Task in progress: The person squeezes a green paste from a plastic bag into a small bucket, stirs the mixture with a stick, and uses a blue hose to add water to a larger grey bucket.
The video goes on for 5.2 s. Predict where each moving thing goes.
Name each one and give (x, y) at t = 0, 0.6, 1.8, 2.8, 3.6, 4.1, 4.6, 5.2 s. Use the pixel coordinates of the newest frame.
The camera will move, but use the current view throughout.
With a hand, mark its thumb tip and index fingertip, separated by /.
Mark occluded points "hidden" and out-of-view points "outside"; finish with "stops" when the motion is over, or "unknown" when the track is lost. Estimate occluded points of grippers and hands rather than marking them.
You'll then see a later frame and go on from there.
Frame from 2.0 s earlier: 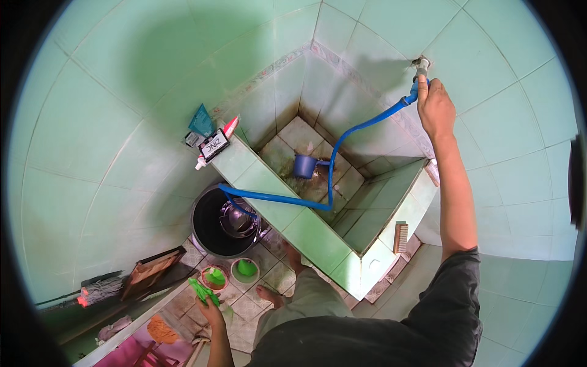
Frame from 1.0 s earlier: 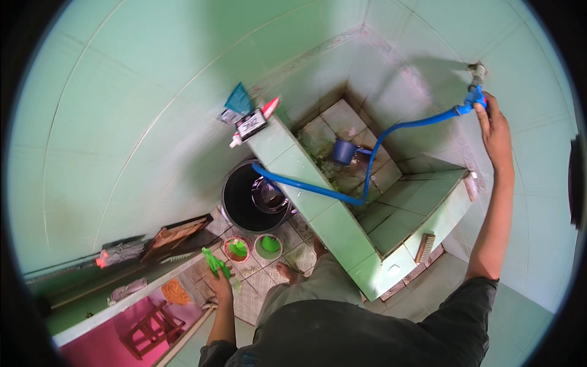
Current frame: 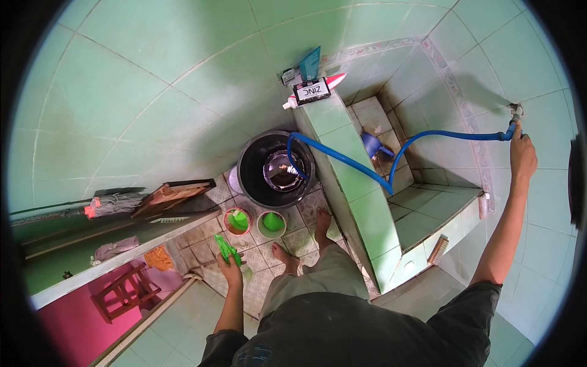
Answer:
green-stained plastic bag: (227, 250) (220, 256) (231, 251) (206, 266) (238, 239) (243, 225) stops
blue hose: (389, 191) (389, 191) (389, 191) (389, 191) (389, 191) (389, 191) (389, 191) (311, 125)
blue plastic water dipper: (371, 145) (371, 145) (365, 135) (244, 192) (282, 178) hidden hidden hidden
left hand: (230, 254)/(226, 249) (224, 260)/(217, 255) (235, 254)/(231, 250) (210, 273)/(209, 269) (242, 241)/(239, 239) (250, 226)/(245, 225) (243, 227)/(239, 223) (243, 225)/(242, 225)
right hand: (516, 122)/(520, 143) (392, 137)/(394, 133) (373, 134)/(375, 132) (261, 199)/(265, 194) (281, 181)/(287, 176) (284, 171)/(287, 162) (302, 142)/(297, 134) (300, 149)/(303, 147)

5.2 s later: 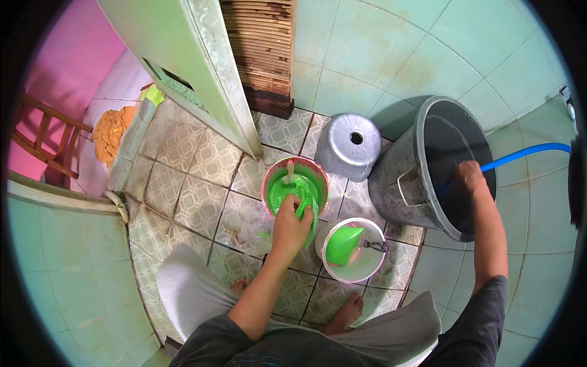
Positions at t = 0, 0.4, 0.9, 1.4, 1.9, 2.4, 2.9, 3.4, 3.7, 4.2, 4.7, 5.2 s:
green-stained plastic bag: (305, 199) (299, 195) (308, 205) (318, 201) (312, 211) (318, 201) (322, 202) (325, 204) (326, 211) (327, 212) (325, 211) (309, 216)
blue hose: (518, 154) (534, 159) (537, 171) (536, 184) (546, 189) (543, 200) (537, 191) (514, 205) stops
left hand: (308, 206)/(301, 205) (305, 202)/(297, 195) (317, 207)/(306, 205) (323, 207)/(316, 205) (322, 206)/(314, 203) (320, 205)/(314, 203) (326, 206)/(320, 204) (329, 212)/(322, 208) (324, 211)/(321, 209) (320, 208)/(319, 205) (318, 205)/(317, 205) (292, 193)/(299, 211)
right hand: (459, 175)/(460, 176) (487, 145)/(485, 142) (479, 161)/(483, 158) (480, 179)/(480, 173) (473, 201)/(479, 196) (454, 182)/(452, 182) (457, 184)/(460, 176) (339, 206)/(343, 199) (338, 206)/(337, 205) (340, 207)/(337, 203) (332, 211)/(330, 207) (317, 222)/(311, 220)

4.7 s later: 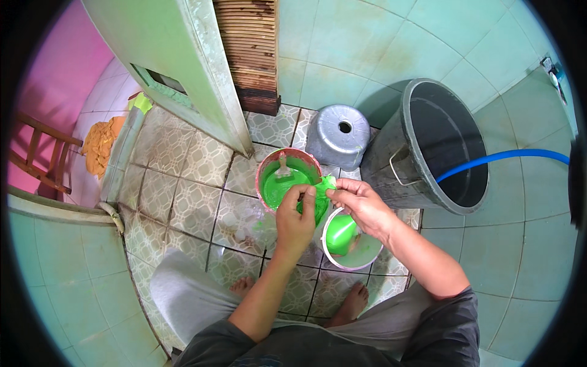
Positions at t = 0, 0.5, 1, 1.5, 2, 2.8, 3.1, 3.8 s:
green-stained plastic bag: (321, 196) (306, 202) (301, 197) (301, 197) (301, 199) (309, 191) (308, 185) (303, 183)
left hand: (314, 190)/(312, 192) (287, 180)/(296, 199) (280, 171)/(285, 192) (279, 164)/(284, 188) (279, 161)/(283, 188) (306, 183)/(304, 183) (305, 173)/(302, 172) (294, 167)/(294, 168)
right hand: (329, 195)/(326, 192) (315, 206)/(308, 205) (315, 206)/(310, 211) (318, 211)/(311, 213) (321, 213)/(312, 213) (335, 189)/(331, 189) (334, 191)/(329, 191) (333, 196)/(330, 200)

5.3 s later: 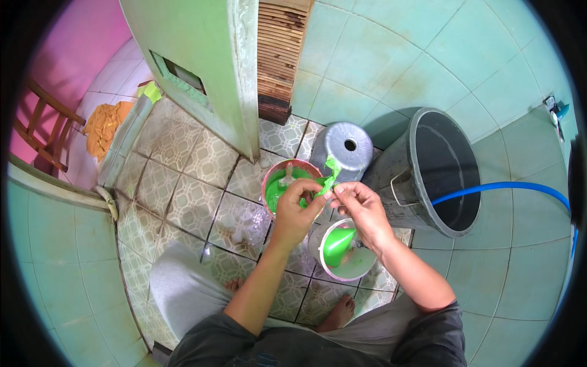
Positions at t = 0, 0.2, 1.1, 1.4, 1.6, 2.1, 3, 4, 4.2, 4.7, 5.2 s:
green-stained plastic bag: (327, 183) (329, 185) (327, 192) (324, 193) (323, 193) (319, 196) (310, 192) (311, 187) (312, 185) (325, 182) (352, 185)
blue hose: (509, 184) (509, 184) (509, 184) (509, 184) (509, 184) (509, 184) (509, 184) (511, 135) (512, 120) (505, 108) (519, 126)
left hand: (327, 196)/(320, 191) (330, 199)/(324, 190) (320, 193)/(319, 189) (315, 191)/(313, 189) (313, 191)/(312, 188) (310, 188)/(311, 190) (303, 185)/(302, 187) (305, 175)/(304, 177) (307, 173)/(306, 175) (322, 175)/(320, 178) (351, 179)/(348, 180)
right hand: (339, 189)/(335, 191) (338, 188)/(333, 191) (335, 190)/(332, 193) (337, 187)/(331, 189) (335, 188)/(330, 190) (334, 191)/(331, 194) (393, 172)/(391, 172) (511, 115)/(517, 114) (534, 103)/(538, 99) (542, 93)/(543, 92) (545, 105)/(547, 102)

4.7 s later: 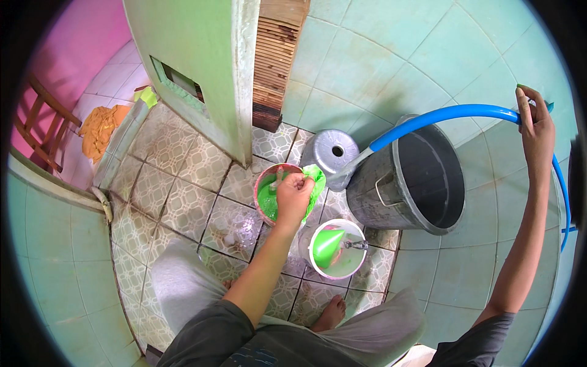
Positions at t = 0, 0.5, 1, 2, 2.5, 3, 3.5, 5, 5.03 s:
green-stained plastic bag: (314, 184) (339, 187) (342, 191) (344, 194) (347, 195) (348, 199) (333, 181) (307, 155) (306, 155)
blue hose: (482, 110) (495, 125) (495, 123) (494, 125) (494, 141) (511, 186) (484, 194) stops
left hand: (311, 178)/(310, 180) (338, 182)/(336, 183) (343, 183)/(341, 184) (344, 183)/(343, 184) (349, 182)/(347, 182) (347, 183)/(346, 183) (339, 159)/(337, 158) (309, 177)/(309, 159) (308, 179)/(307, 164)
right hand: (518, 92)/(520, 91) (521, 103)/(523, 101) (521, 103)/(524, 100) (519, 104)/(522, 102) (504, 127)/(508, 127) (481, 162)/(486, 166) (351, 172)/(351, 171) (333, 131)/(335, 134) (332, 132)/(333, 135)

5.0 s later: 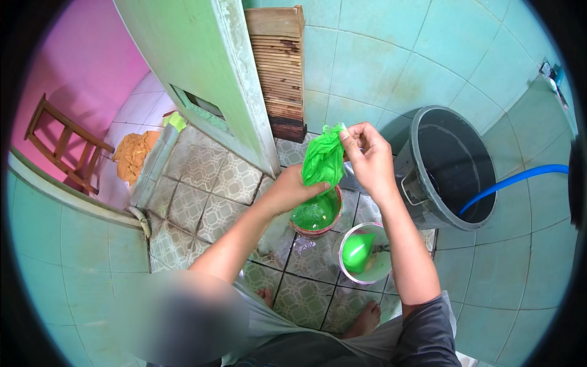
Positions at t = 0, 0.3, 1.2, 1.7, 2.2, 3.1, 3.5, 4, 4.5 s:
green-stained plastic bag: (324, 161) (322, 160) (324, 163) (322, 163) (315, 167) (303, 154) (313, 159) (313, 161) (314, 169)
left hand: (328, 184)/(327, 170) (324, 174)/(325, 169) (317, 163)/(316, 154) (319, 167)/(319, 152) (315, 163)/(314, 148) (302, 150)/(311, 143) (309, 155)/(314, 144) (304, 150)/(313, 147) (311, 155)/(315, 153)
right hand: (344, 135)/(347, 138) (341, 138)/(346, 141) (341, 141)/(346, 143) (331, 147)/(337, 147) (328, 151)/(334, 148) (305, 180)/(312, 157) (316, 176)/(318, 169) (321, 172)/(324, 160) (320, 171)/(320, 164)

